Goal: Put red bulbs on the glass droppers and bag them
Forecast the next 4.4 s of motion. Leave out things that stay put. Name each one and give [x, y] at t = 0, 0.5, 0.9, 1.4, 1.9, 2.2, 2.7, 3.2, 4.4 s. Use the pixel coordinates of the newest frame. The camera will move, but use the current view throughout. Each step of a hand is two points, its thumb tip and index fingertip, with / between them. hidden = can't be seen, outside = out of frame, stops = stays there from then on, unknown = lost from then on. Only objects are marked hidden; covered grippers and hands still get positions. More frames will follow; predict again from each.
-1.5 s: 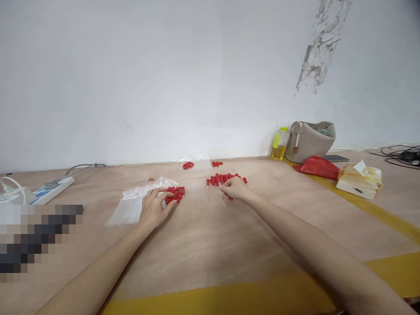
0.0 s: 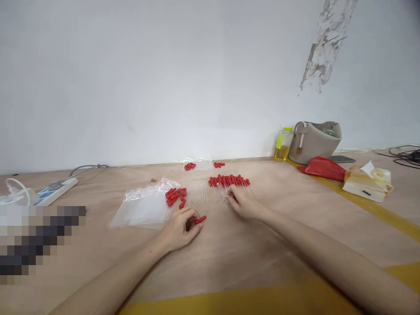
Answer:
red rubber bulb: [200, 220] [204, 216] [203, 219] [204, 225] [204, 227] [207, 219] [216, 179] hidden hidden
clear glass dropper tube: [228, 194] [218, 216] [218, 220] [219, 222] [217, 226] [221, 221] [223, 187] hidden hidden
red rubber bulb: hidden hidden hidden hidden hidden hidden hidden [178, 205] [200, 213]
left hand: [201, 223]/[199, 224] [203, 218]/[208, 217] [206, 221]/[209, 222] [210, 227]/[210, 230] [210, 229]/[210, 231] [201, 220]/[204, 209] [183, 205]/[180, 202] [187, 206]/[181, 206] [201, 215]/[205, 215]
right hand: [229, 196]/[227, 198] [228, 218]/[223, 219] [228, 221]/[222, 223] [228, 222]/[226, 226] [223, 224]/[224, 230] [226, 219]/[227, 223] [221, 186]/[223, 191] [215, 188]/[221, 189] [227, 211]/[222, 211]

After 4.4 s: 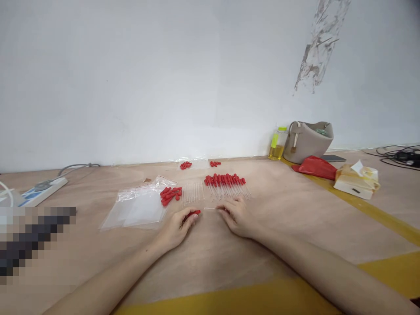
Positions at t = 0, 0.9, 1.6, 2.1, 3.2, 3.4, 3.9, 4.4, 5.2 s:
red rubber bulb: [196, 213] [198, 226] [199, 228] [220, 184] hidden hidden hidden hidden hidden
clear glass dropper tube: [212, 209] [211, 222] [211, 226] [229, 201] hidden hidden hidden hidden hidden
red rubber bulb: hidden hidden hidden hidden [165, 199] [165, 198] [192, 205] [198, 215] [200, 215]
clear glass dropper tube: hidden hidden hidden hidden hidden hidden [224, 186] [220, 206] [216, 216]
left hand: [197, 215]/[201, 214] [202, 227]/[204, 231] [204, 229]/[206, 231] [185, 209]/[183, 212] [169, 200]/[168, 196] [168, 198]/[168, 198] [186, 208]/[188, 208] [202, 216]/[203, 217] [206, 219]/[207, 218]
right hand: [222, 210]/[217, 210] [219, 220]/[212, 222] [215, 222]/[215, 233] [224, 196]/[227, 201] [206, 190]/[206, 190] [205, 190]/[205, 191] [233, 193]/[226, 185] [226, 209]/[222, 209] [219, 221]/[215, 222]

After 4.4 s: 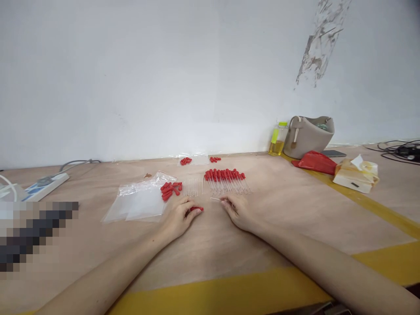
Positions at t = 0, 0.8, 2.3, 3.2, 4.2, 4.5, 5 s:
red rubber bulb: [198, 208] [199, 209] [212, 179] hidden hidden hidden hidden
clear glass dropper tube: [219, 199] [214, 209] [220, 189] hidden hidden hidden hidden
red rubber bulb: hidden hidden hidden [164, 196] [194, 204] [198, 208] [199, 212]
clear glass dropper tube: hidden hidden hidden hidden [215, 191] [217, 205] [212, 212]
left hand: [201, 209]/[202, 210] [205, 212]/[206, 212] [176, 196]/[175, 193] [171, 196]/[169, 197] [196, 206]/[199, 204] [202, 211]/[205, 210] [203, 215]/[205, 217]
right hand: [224, 203]/[221, 203] [218, 214]/[214, 215] [220, 192]/[221, 198] [202, 181]/[208, 184] [220, 194]/[218, 196] [225, 208]/[222, 209] [221, 212]/[219, 215]

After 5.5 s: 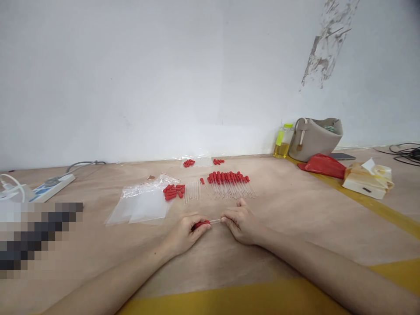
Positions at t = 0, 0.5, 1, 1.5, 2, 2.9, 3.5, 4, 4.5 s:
red rubber bulb: [203, 223] [202, 212] [205, 178] hidden hidden hidden hidden hidden hidden
clear glass dropper tube: [217, 220] [216, 218] [209, 188] hidden hidden hidden hidden hidden hidden
red rubber bulb: hidden hidden hidden [169, 197] [179, 197] [199, 212] [202, 221] [201, 215] [205, 177]
clear glass dropper tube: hidden hidden hidden hidden [203, 188] [213, 213] [215, 220] [212, 217] [212, 187]
left hand: [209, 224]/[209, 230] [199, 217]/[203, 207] [174, 197]/[173, 195] [172, 197]/[172, 196] [180, 200]/[183, 195] [203, 216]/[205, 214] [207, 223]/[209, 225] [205, 217]/[208, 217] [173, 196]/[174, 194]
right hand: [224, 219]/[225, 225] [224, 219]/[222, 224] [206, 184]/[211, 189] [203, 187]/[205, 188] [204, 185]/[207, 186] [221, 216]/[218, 218] [221, 218]/[221, 225] [219, 218]/[221, 225] [211, 186]/[213, 189]

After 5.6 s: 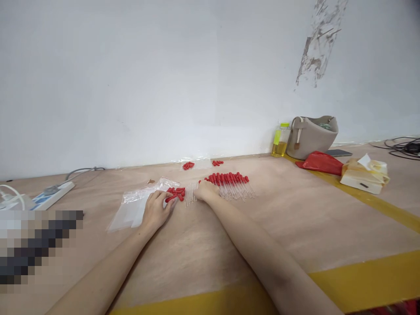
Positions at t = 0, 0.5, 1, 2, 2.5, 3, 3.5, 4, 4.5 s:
red rubber bulb: [169, 199] [192, 205] [200, 209] [201, 217] [203, 221] [208, 185] hidden hidden hidden
clear glass dropper tube: [196, 192] [219, 191] [215, 207] [216, 215] [216, 220] [217, 197] hidden hidden hidden
left hand: [173, 198]/[172, 197] [194, 208]/[197, 205] [204, 213]/[205, 210] [208, 218]/[209, 220] [209, 222]/[211, 224] [184, 198]/[185, 193] [176, 197]/[178, 194] [174, 198]/[173, 188] [177, 197]/[176, 192]
right hand: [197, 192]/[200, 189] [222, 194]/[217, 192] [224, 209]/[222, 211] [222, 212]/[221, 216] [220, 216]/[222, 226] [220, 201]/[220, 208] [209, 186]/[213, 188] [199, 189]/[201, 186] [198, 188]/[201, 187]

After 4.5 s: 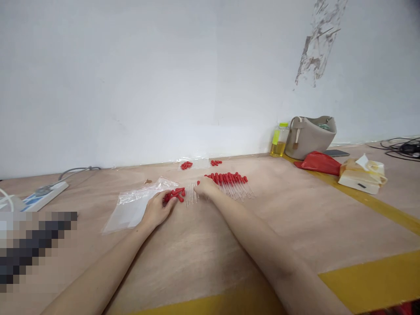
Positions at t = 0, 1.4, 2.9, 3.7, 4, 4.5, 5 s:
red rubber bulb: [168, 198] [205, 216] [205, 225] [202, 178] [203, 180] hidden hidden
clear glass dropper tube: [197, 189] [217, 212] [218, 223] [210, 188] [206, 189] hidden hidden
left hand: [175, 197]/[174, 192] [206, 217]/[205, 215] [211, 226]/[211, 230] [178, 200]/[179, 194] [179, 201]/[180, 195] [175, 199]/[175, 195] [165, 194]/[167, 189]
right hand: [197, 188]/[199, 187] [226, 214]/[225, 217] [224, 222]/[226, 228] [209, 187]/[212, 194] [203, 185]/[206, 189] [198, 191]/[202, 193] [204, 188]/[207, 190]

